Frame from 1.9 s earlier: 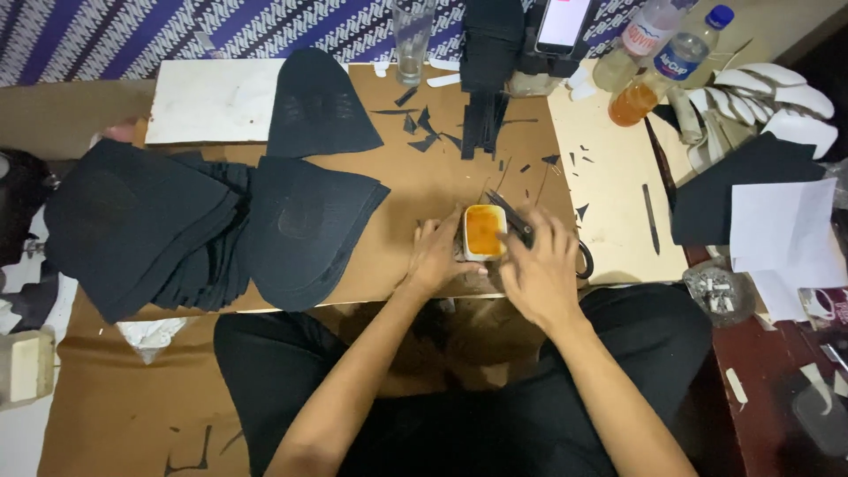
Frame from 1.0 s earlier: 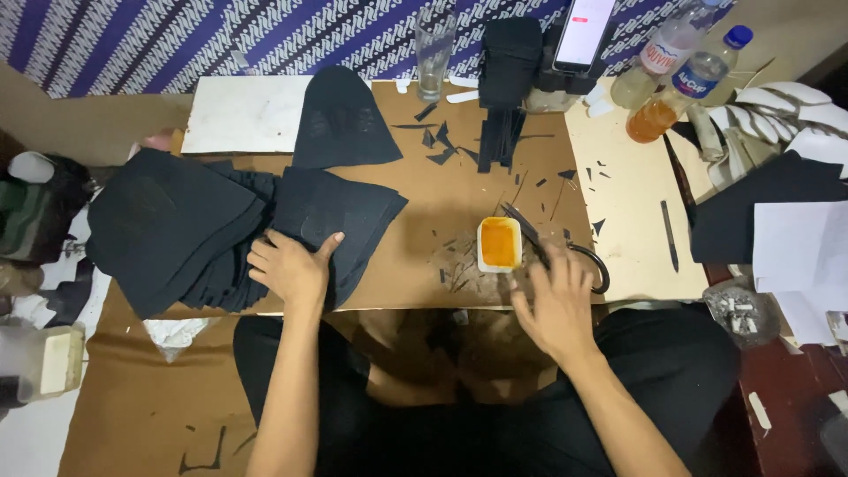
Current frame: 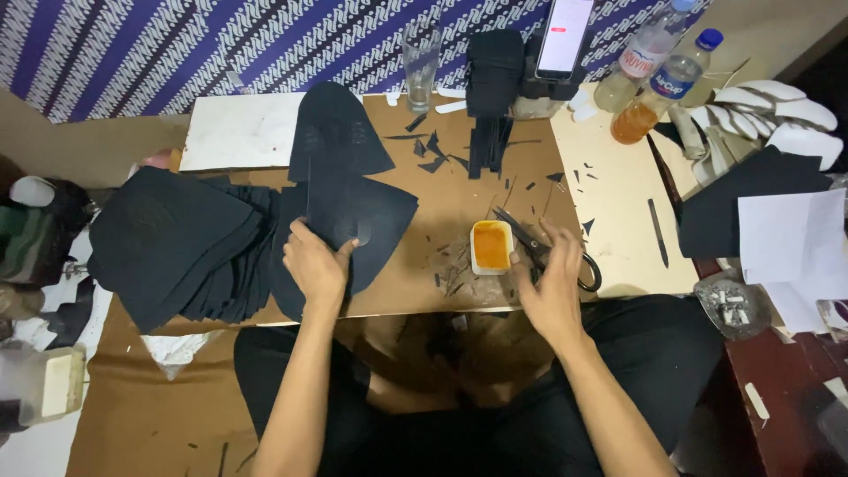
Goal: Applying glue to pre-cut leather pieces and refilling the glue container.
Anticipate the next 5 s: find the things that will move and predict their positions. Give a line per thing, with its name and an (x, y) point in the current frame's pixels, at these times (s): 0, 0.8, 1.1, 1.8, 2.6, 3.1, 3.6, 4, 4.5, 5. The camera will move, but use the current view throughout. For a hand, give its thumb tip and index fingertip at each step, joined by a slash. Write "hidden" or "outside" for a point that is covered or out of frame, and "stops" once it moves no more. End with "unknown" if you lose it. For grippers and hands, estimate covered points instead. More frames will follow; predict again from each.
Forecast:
black leather piece with U-shaped patch: (355, 232) (322, 191) (369, 266) (399, 269) (399, 283) (398, 283) (397, 278) (394, 275) (397, 283) (394, 284)
left hand: (354, 248)/(304, 224) (287, 216)/(269, 211) (326, 282)/(314, 236) (408, 327)/(397, 277) (423, 369)/(427, 327) (421, 369)/(419, 317) (409, 365)/(407, 311) (406, 364)/(406, 305) (417, 370)/(408, 318) (417, 371)/(406, 316)
right hand: (513, 259)/(542, 224) (515, 257)/(550, 221) (517, 265)/(542, 200) (520, 287)/(558, 253) (462, 360)/(447, 338) (463, 363)/(447, 337) (466, 377)/(452, 354) (467, 389)/(455, 363) (467, 391)/(449, 346) (462, 401)/(448, 346)

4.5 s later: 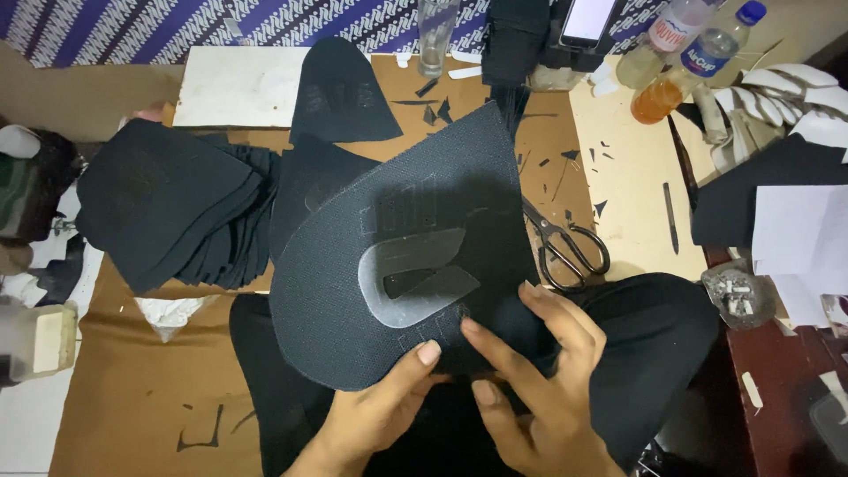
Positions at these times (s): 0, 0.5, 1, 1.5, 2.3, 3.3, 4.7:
black leather piece with U-shaped patch: (411, 257) (408, 258) (403, 252) (402, 253) (400, 256) (399, 252) (353, 234)
left hand: (430, 348)/(421, 294) (431, 350)/(419, 292) (421, 342)/(406, 280) (426, 347)/(411, 286) (421, 346)/(415, 295) (421, 339)/(398, 281) (372, 301)/(324, 242)
right hand: (488, 374)/(470, 326) (483, 385)/(467, 326) (511, 413)/(497, 365) (494, 392)/(469, 331) (491, 398)/(486, 346) (612, 412)/(624, 414) (580, 242)/(591, 206)

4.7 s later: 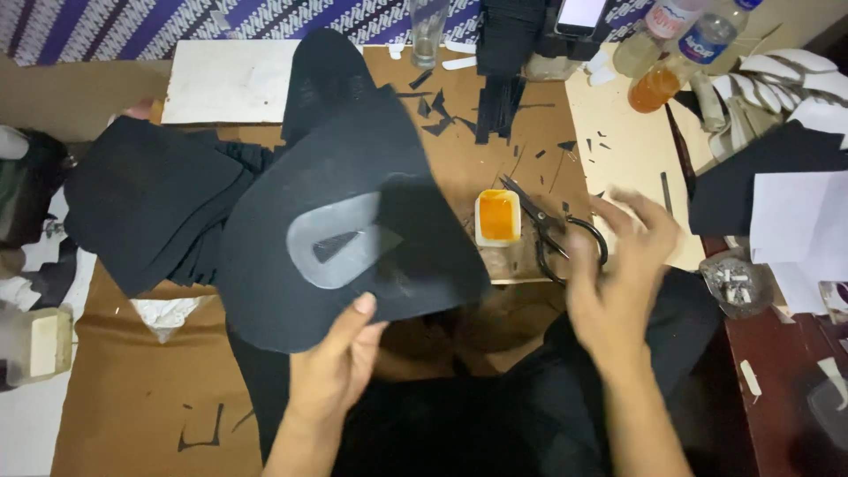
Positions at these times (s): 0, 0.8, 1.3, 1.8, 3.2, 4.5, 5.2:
black leather piece with U-shaped patch: (347, 232) (353, 219) (364, 213) (384, 215) (420, 225) (408, 224) (391, 209)
left hand: (367, 300)/(317, 240) (338, 267)/(323, 221) (354, 275)/(339, 222) (384, 287)/(364, 234) (424, 303)/(416, 252) (415, 302)/(402, 257) (397, 275)/(376, 226)
right hand: (579, 236)/(590, 200) (511, 236)/(503, 218) (516, 261)/(525, 237) (540, 241)/(553, 243) (484, 330)/(465, 281) (487, 345)/(465, 287) (598, 262)/(639, 236)

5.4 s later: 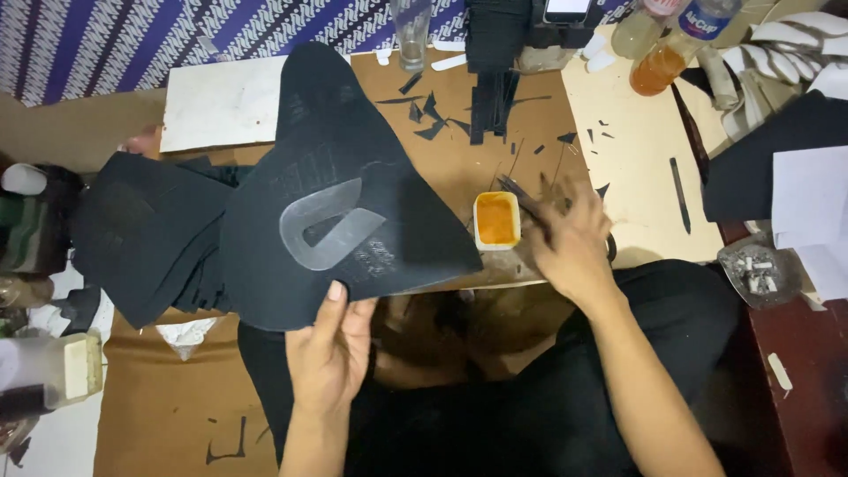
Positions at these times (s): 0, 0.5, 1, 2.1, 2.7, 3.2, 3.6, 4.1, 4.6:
black leather piece with U-shaped patch: (339, 225) (328, 230) (341, 236) (396, 246) (395, 244) (387, 247) (388, 247) (384, 244) (355, 226)
left hand: (335, 286)/(310, 238) (330, 286)/(311, 242) (343, 298)/(324, 247) (418, 326)/(420, 282) (410, 320)/(407, 280) (409, 322)/(407, 277) (409, 322)/(405, 278) (402, 319)/(394, 269) (373, 296)/(337, 244)
right hand: (529, 226)/(524, 203) (498, 229)/(489, 228) (503, 260)/(510, 245) (454, 348)/(438, 301) (451, 357)/(434, 308) (449, 373)/(434, 306) (454, 375)/(440, 303) (456, 382)/(430, 313) (566, 281)/(568, 244)

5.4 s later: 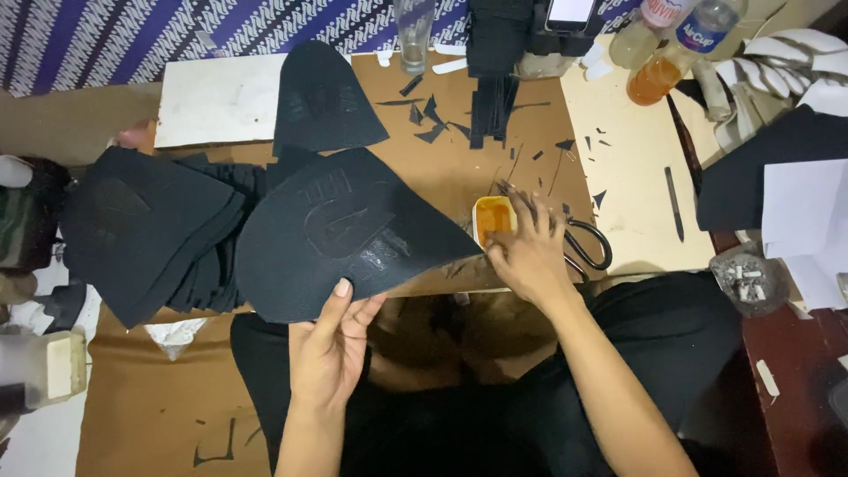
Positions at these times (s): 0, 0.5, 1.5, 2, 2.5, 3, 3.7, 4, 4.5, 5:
black leather piece with U-shaped patch: (344, 233) (350, 240) (364, 236) (400, 254) (403, 257) (399, 258) (394, 244) (373, 258) (425, 251) (325, 193)
left hand: (347, 286)/(315, 243) (354, 295)/(318, 246) (375, 299)/(358, 247) (419, 328)/(429, 305) (420, 330)/(422, 297) (417, 330)/(423, 304) (405, 325)/(379, 270) (418, 332)/(420, 336) (272, 291)/(374, 240) (296, 242)/(302, 213)
right hand: (491, 241)/(485, 242) (493, 269)/(503, 250) (528, 308)/(537, 288) (457, 352)/(443, 312) (458, 360)/(439, 311) (456, 362)/(440, 313) (575, 326)/(657, 306) (463, 328)/(552, 244) (532, 257)/(618, 177) (571, 208)/(607, 164)

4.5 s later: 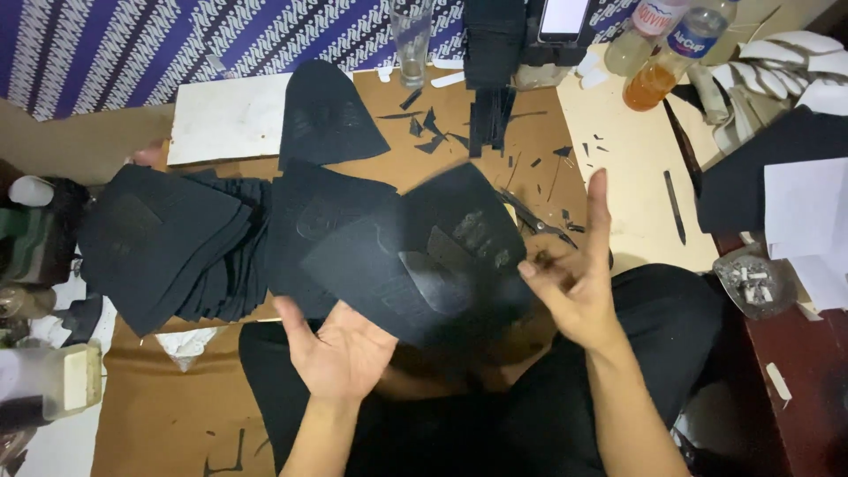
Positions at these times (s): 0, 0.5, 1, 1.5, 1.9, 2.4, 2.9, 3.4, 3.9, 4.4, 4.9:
black leather piece with U-shaped patch: (424, 258) (328, 205) (340, 224) stops
plastic glue bottle with dark blue cap: (680, 52) (680, 52) (680, 52) (680, 52) (680, 52) (680, 52) (680, 52) (680, 52) (689, 41) (725, 32) (502, 329)
black scissors: (541, 225) (541, 225) (541, 225) (541, 225) (541, 225) (548, 241) stops
left hand: (275, 299)/(373, 249) (297, 251)/(304, 224) (428, 294)/(440, 285) (503, 265)/(477, 205) (502, 263)/(478, 208) (492, 252)/(469, 198) (501, 248)/(467, 201) (487, 250)/(458, 197) (452, 243)/(455, 223) (449, 241)/(452, 218) (483, 340)/(497, 292)
right hand: (525, 261)/(604, 181) (566, 214)/(600, 170) (534, 251)/(534, 226) (521, 252)/(515, 222) (516, 268)/(509, 257) (583, 238)/(600, 211) (557, 254)/(552, 242) (541, 221)/(553, 210) (665, 52)/(743, 37) (693, 34)/(760, 7) (493, 359)/(470, 294)

